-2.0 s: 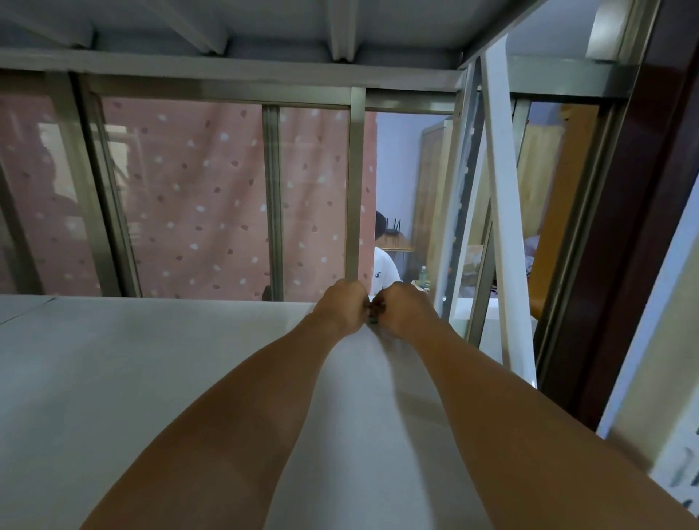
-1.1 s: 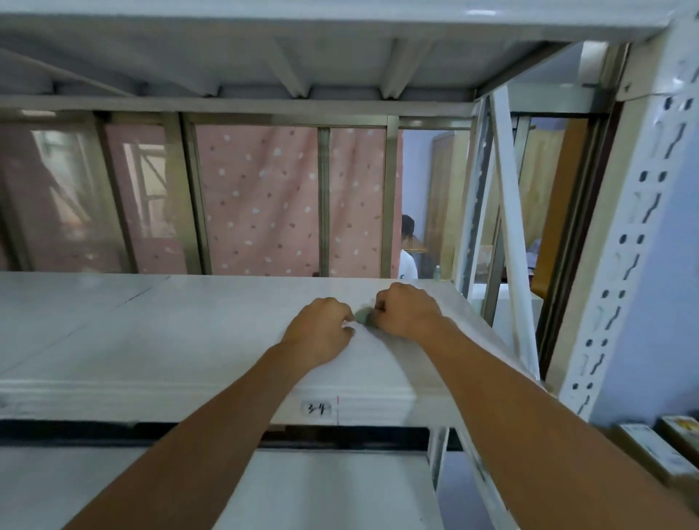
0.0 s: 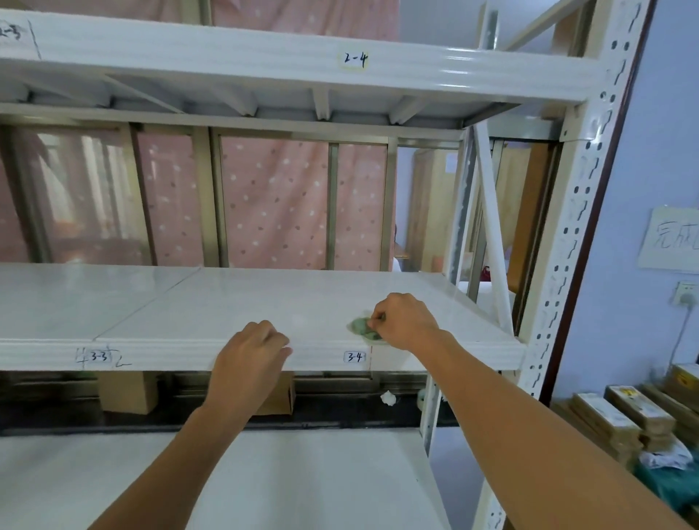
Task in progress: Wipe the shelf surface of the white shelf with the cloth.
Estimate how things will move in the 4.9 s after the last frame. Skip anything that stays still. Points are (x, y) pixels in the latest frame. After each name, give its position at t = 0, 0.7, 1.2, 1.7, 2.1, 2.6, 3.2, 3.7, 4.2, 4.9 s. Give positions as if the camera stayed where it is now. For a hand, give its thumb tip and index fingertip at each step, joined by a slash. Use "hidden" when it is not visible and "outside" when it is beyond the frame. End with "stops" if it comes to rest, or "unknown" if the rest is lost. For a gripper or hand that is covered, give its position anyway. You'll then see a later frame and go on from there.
green cloth: (365, 327) (338, 278) (327, 279) (290, 319) (271, 335) (270, 291) (262, 270) (207, 288) (41, 335) (94, 296)
left hand: (282, 357)/(282, 353) (288, 340)/(271, 334) (261, 342)/(247, 336) (164, 351)/(166, 351) (138, 347)/(131, 347) (146, 335)/(132, 343) (137, 316)/(128, 317) (37, 346)/(43, 346) outside outside
right hand: (373, 317)/(376, 325) (345, 270)/(347, 278) (330, 272)/(337, 277) (290, 309)/(300, 316) (269, 325)/(281, 330) (267, 285)/(276, 290) (263, 264)/(272, 271) (211, 281)/(216, 286) (40, 323)/(54, 328) (95, 286)/(109, 293)

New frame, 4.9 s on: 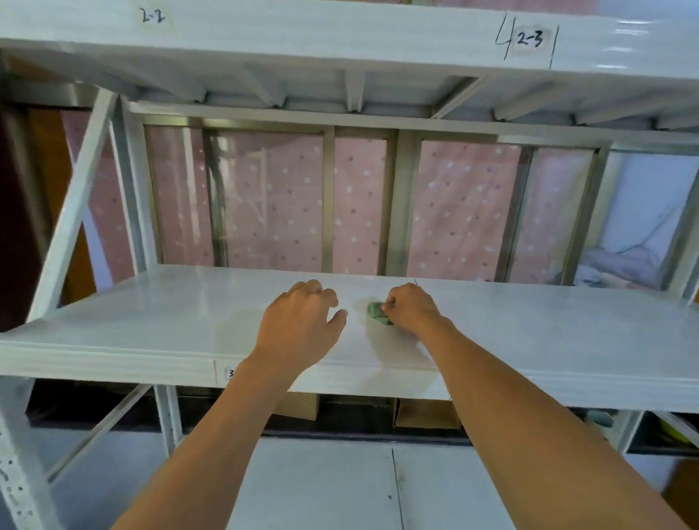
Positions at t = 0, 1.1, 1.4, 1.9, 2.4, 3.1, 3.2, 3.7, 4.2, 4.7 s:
green cloth: (380, 313) (326, 290) (303, 316) (240, 341) (213, 311) (221, 273) (219, 273) (112, 318) (10, 339) (110, 288)
left hand: (344, 304)/(337, 296) (264, 341)/(255, 348) (203, 364)/(195, 370) (95, 363)/(93, 349) (95, 355)/(88, 349) (91, 348)/(79, 352) (87, 348)/(78, 351) outside outside outside
right hand: (386, 303)/(391, 309) (328, 283)/(335, 289) (305, 305)/(314, 311) (236, 328)/(254, 335) (213, 300)/(224, 306) (219, 269)/(232, 270) (217, 269)/(230, 272) (110, 307)/(127, 314) (2, 323)/(29, 325) (114, 279)/(127, 288)

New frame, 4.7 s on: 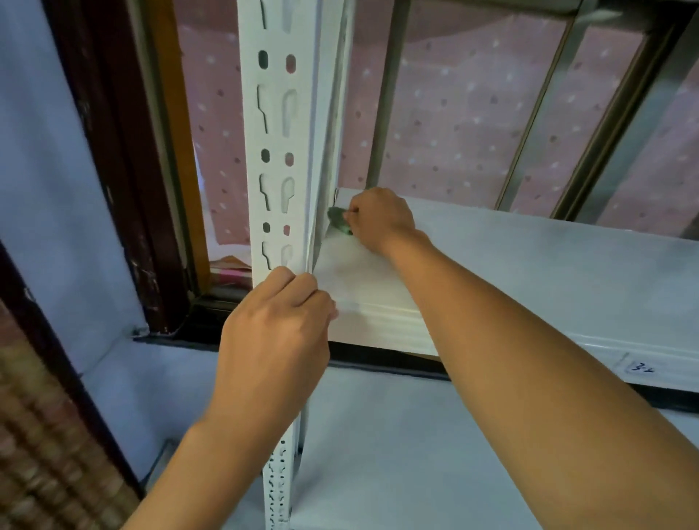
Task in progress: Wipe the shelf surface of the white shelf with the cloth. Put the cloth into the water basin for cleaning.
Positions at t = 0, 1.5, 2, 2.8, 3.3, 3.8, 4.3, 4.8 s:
green cloth: (341, 220) (395, 251) (467, 307) outside outside outside outside outside
left hand: (318, 297)/(320, 319) (297, 326)/(307, 345) (470, 318)/(466, 292) outside outside outside outside outside
right hand: (351, 210)/(357, 222) (406, 241)/(407, 250) (478, 296)/(466, 295) outside outside outside outside outside

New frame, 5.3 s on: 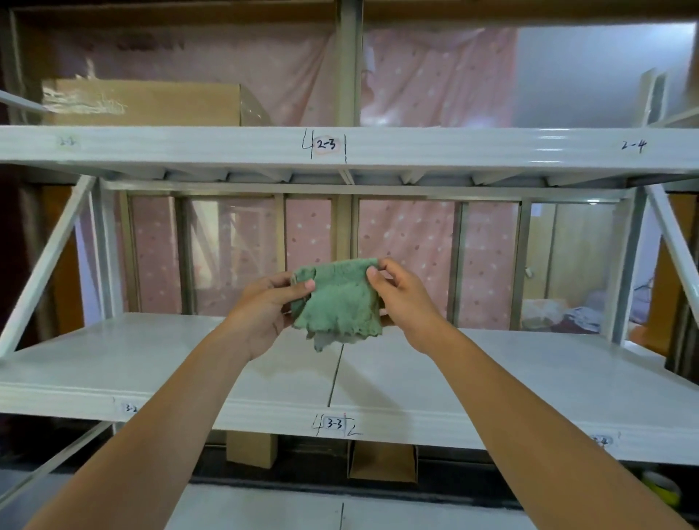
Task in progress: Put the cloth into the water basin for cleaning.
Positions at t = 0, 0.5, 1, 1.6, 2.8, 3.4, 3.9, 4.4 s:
green cloth: (337, 301) (329, 303) (340, 309) (670, 430) hidden outside outside outside
left hand: (314, 286)/(317, 282) (302, 281)/(303, 277) (313, 286)/(319, 284) (615, 375)/(620, 376) outside outside outside outside
right hand: (370, 266)/(360, 272) (364, 276)/(355, 282) (381, 285)/(373, 292) outside unknown

